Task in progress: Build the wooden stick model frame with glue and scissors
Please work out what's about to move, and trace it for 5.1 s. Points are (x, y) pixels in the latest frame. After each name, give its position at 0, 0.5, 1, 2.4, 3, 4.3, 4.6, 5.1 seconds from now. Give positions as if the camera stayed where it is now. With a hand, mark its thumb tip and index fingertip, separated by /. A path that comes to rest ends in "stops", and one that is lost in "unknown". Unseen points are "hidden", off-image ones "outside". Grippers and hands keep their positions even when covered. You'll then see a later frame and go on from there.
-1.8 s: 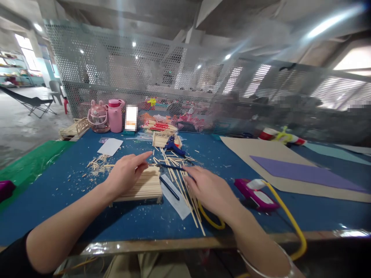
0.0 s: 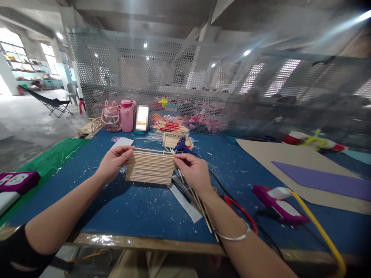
left hand: (134, 150)/(134, 150) (134, 150)/(132, 149) (134, 150)/(133, 149) (137, 158)/(137, 147) (135, 151)/(136, 146) stops

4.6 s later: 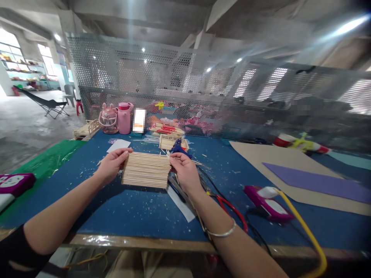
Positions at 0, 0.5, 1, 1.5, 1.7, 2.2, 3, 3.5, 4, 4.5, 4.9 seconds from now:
blue hot glue gun: (178, 147) (178, 147) (178, 147) (178, 147) (178, 147) (176, 146) (188, 130) (154, 146) (152, 148) (155, 149) (169, 147)
thin wooden stick: (149, 154) (149, 154) (149, 154) (175, 139) (176, 158) hidden hidden hidden hidden hidden hidden
left hand: (132, 151)/(133, 151) (131, 152)/(132, 151) (131, 152)/(132, 151) (134, 156)/(133, 152) (134, 157)/(132, 152) (135, 155)/(129, 150) (136, 160)/(139, 158) (138, 162)/(139, 160) stops
right hand: (169, 156)/(171, 158) (169, 157)/(170, 158) (169, 158)/(167, 159) (188, 150)/(186, 152) (186, 169)/(185, 173) (182, 158)/(182, 155) (186, 136)/(187, 136) (166, 159)/(159, 155) (162, 159)/(155, 151) (162, 159)/(158, 157) (175, 158)/(170, 157)

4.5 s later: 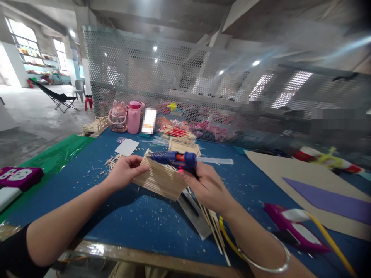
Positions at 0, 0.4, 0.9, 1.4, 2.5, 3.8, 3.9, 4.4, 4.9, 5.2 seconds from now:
wooden stick model frame: (161, 178) (163, 175) (160, 175) (159, 174) (147, 155) (161, 171) stops
blue hot glue gun: (180, 160) (196, 159) (235, 179) (227, 178) (199, 150) (191, 154) stops
left hand: (149, 166)/(149, 165) (149, 166)/(149, 166) (147, 164)/(146, 164) (147, 165)/(145, 166) (136, 150)/(131, 151) (148, 163)/(146, 163) stops
right hand: (179, 169)/(173, 164) (194, 169)/(186, 166) (232, 186)/(223, 186) (228, 185)/(220, 186) (201, 155)/(202, 149) (192, 168)/(184, 163) (191, 168)/(182, 163) (189, 169)/(178, 161) (189, 167)/(177, 162) (198, 163)/(191, 152)

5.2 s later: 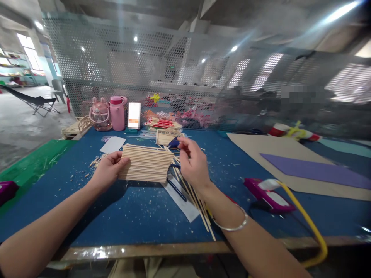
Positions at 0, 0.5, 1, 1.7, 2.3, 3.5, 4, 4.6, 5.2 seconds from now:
thin wooden stick: (147, 148) (147, 148) (147, 151) (145, 148) (144, 150) (146, 153) (149, 156) (147, 157) (146, 156)
left hand: (133, 157)/(130, 158) (132, 156)/(129, 158) (134, 159)/(130, 159) (124, 152)/(127, 150) (127, 154)/(127, 154) (129, 155)/(129, 157) (132, 160)/(133, 162) stops
right hand: (181, 151)/(174, 141) (172, 154)/(168, 154) (170, 154)/(174, 155) (168, 157)/(173, 151) (176, 151)/(179, 150) (193, 143)/(188, 144) (178, 153)/(172, 150) (171, 159)/(158, 154) (163, 159)/(153, 154)

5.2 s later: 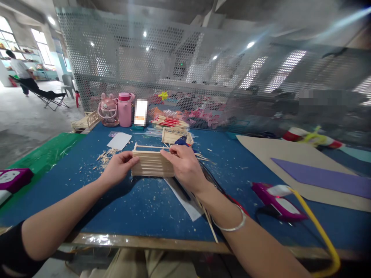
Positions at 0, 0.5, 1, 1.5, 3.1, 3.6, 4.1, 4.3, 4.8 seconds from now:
wooden stick model frame: (153, 161) (152, 162) (156, 162) (156, 162) (144, 173) (145, 173) (146, 171) (148, 173) (149, 173)
thin wooden stick: hidden hidden hidden hidden hidden hidden (192, 120) (204, 120) (178, 162)
left hand: (140, 158)/(139, 160) (140, 157)/(139, 160) (138, 152)/(139, 157) (138, 152)/(140, 156) (134, 157)/(132, 161) (134, 159)/(132, 161) (133, 152)/(131, 152) (134, 152)/(133, 152) (136, 152)/(136, 152)
right hand: (170, 157)/(160, 152) (169, 157)/(158, 153) (192, 154)/(187, 138) (181, 153)/(180, 154) (174, 164)/(168, 162) (175, 165)/(171, 164) (189, 146)/(186, 146) (188, 146)/(184, 146) (189, 130)/(186, 133)

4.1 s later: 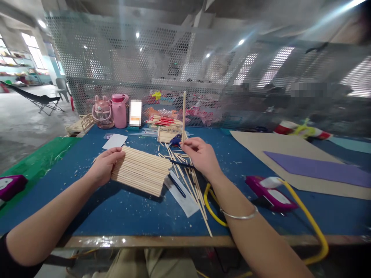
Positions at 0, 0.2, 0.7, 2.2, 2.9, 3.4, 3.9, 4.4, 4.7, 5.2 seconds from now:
wooden stick model frame: (141, 171) (143, 173) (144, 172) (135, 163) (139, 163) (141, 164) (142, 163) (142, 164) (142, 164) (137, 169)
thin wooden stick: (184, 118) (195, 117) (172, 160) (133, 144) (139, 147) (145, 148) (145, 147) (145, 147) (145, 148) (141, 151)
left hand: (127, 153)/(126, 153) (128, 153)/(127, 152) (130, 152)/(131, 152) (126, 151)/(125, 150) (124, 147)/(126, 155) (125, 147)/(125, 152) (125, 146)/(124, 146) (122, 150)/(124, 147) (123, 151)/(122, 149) (119, 153)/(122, 151)
right hand: (182, 144)/(180, 144) (181, 144)/(178, 144) (180, 128)/(178, 131) (135, 148)/(133, 151) (150, 147)/(146, 132) (169, 154)/(163, 153) (168, 153)/(163, 152) (168, 153)/(164, 152) (169, 152)/(165, 152) (162, 153)/(160, 152)

